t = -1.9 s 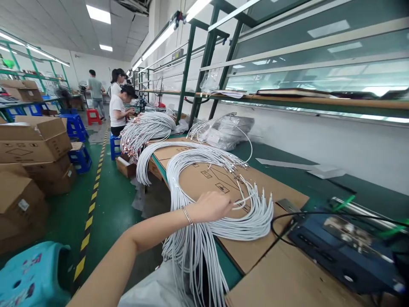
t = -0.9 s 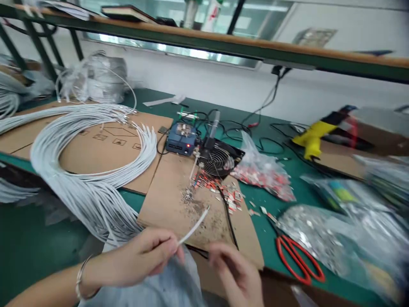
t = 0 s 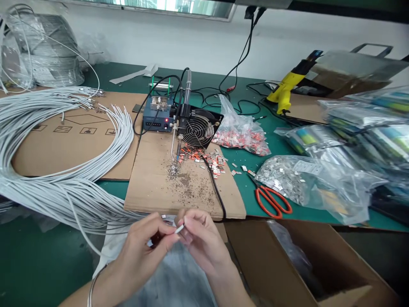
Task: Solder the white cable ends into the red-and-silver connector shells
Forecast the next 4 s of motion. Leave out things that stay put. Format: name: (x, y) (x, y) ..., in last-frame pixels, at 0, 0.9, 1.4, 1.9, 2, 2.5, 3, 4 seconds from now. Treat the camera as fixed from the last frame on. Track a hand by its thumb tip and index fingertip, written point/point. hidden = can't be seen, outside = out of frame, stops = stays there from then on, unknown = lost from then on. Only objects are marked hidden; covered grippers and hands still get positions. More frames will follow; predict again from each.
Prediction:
white cable: (86, 237) (84, 240) (90, 232) (80, 241) (80, 241) (87, 236) (86, 232) (132, 210)
left hand: (172, 235)/(173, 245) (169, 234)/(173, 241) (175, 232)/(176, 244) (169, 231)/(169, 238) (170, 232)/(170, 240) (174, 232)/(165, 243) (170, 224)/(164, 236) (168, 170)/(166, 175)
right hand: (191, 214)/(190, 228) (172, 231)/(171, 227) (178, 226)/(179, 236) (177, 227)/(177, 227) (176, 226)/(177, 232) (184, 218)/(186, 218) (177, 223)/(172, 230) (212, 172)/(208, 171)

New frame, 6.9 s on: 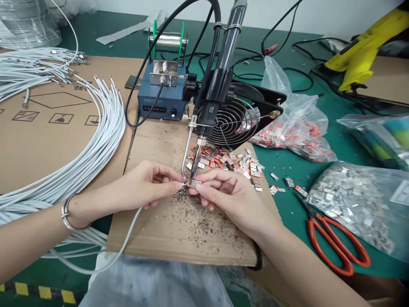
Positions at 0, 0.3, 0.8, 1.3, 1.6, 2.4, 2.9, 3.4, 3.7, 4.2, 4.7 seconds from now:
left hand: (184, 185)/(184, 189) (184, 185)/(184, 189) (185, 186)/(185, 189) (184, 185)/(184, 188) (185, 186)/(185, 190) (184, 186)/(184, 189) (183, 187)/(177, 192) stops

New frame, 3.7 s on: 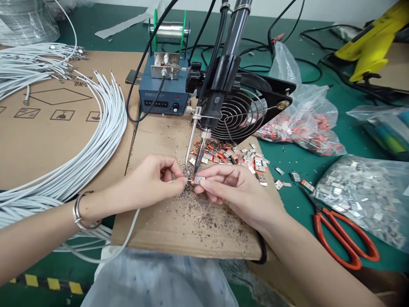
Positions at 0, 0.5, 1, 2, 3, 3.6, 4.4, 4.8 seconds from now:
white cable: (128, 239) (128, 239) (128, 238) (128, 237) (126, 240) (127, 238) (126, 242) (110, 285)
red-and-silver connector shell: (199, 180) (198, 181) (197, 181) (199, 181) (198, 181) (197, 181) (196, 183) (210, 229)
left hand: (184, 184)/(180, 186) (182, 184)/(179, 187) (186, 184)/(180, 188) (184, 184)/(182, 189) (184, 186)/(181, 189) (184, 185)/(180, 188) (184, 186)/(180, 190) (195, 228)/(186, 236)
right hand: (199, 182)/(196, 178) (196, 184)/(196, 179) (196, 183)/(194, 179) (200, 183)/(196, 181) (198, 182)/(196, 180) (197, 183)/(196, 181) (196, 183)/(195, 180) (259, 224)/(250, 208)

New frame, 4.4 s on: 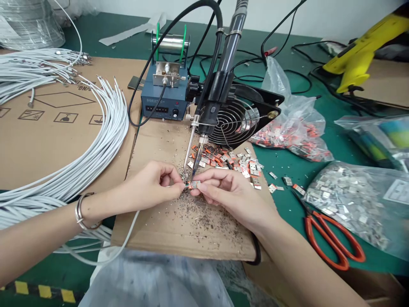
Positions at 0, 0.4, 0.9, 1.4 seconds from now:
white cable: (127, 240) (112, 280) outside outside
red-and-silver connector shell: (195, 185) (208, 228) (224, 305) outside
left hand: (183, 187)/(179, 192) (193, 227)/(185, 235) (194, 295)/(200, 301) outside
right hand: (195, 185)/(194, 182) (253, 224)/(245, 209) (325, 247)/(358, 271) unknown

